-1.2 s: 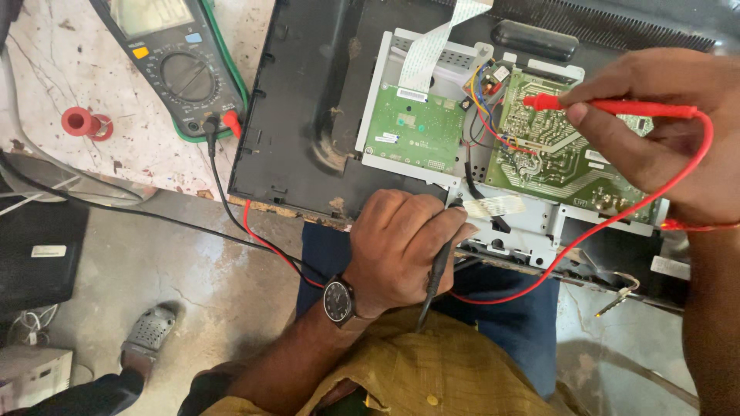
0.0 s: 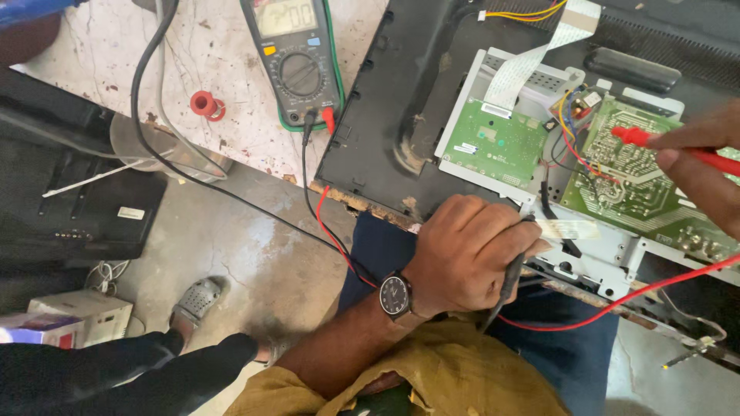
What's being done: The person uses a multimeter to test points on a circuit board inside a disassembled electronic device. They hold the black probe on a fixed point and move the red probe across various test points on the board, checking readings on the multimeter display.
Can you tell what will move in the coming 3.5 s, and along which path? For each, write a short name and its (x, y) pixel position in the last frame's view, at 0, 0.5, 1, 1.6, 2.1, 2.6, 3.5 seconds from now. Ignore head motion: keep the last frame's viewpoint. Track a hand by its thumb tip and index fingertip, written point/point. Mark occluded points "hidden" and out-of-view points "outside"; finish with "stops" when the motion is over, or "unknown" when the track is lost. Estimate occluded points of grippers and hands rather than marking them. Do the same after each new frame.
red multimeter probe: (684, 151) (702, 143) outside (718, 388) (712, 392) (728, 402) (720, 394)
black multimeter probe: (513, 268) (504, 253) (510, 247) (530, 268) (585, 355) (648, 390) (613, 346)
narrow green button circuit board: (691, 352) (691, 352) (691, 352) (691, 352) (698, 346) (709, 354) (709, 354)
left hand: (543, 249)/(535, 230) (534, 234)/(541, 220) (547, 229)/(546, 223) (576, 248)/(571, 239) (615, 371)/(606, 361) (644, 409)/(694, 398) (613, 341)/(647, 348)
right hand: (664, 154)/(661, 144) (678, 147)/(673, 136) outside (637, 352)/(694, 376) (655, 348)/(688, 382) (666, 360)/(707, 394) (664, 361)/(699, 389)

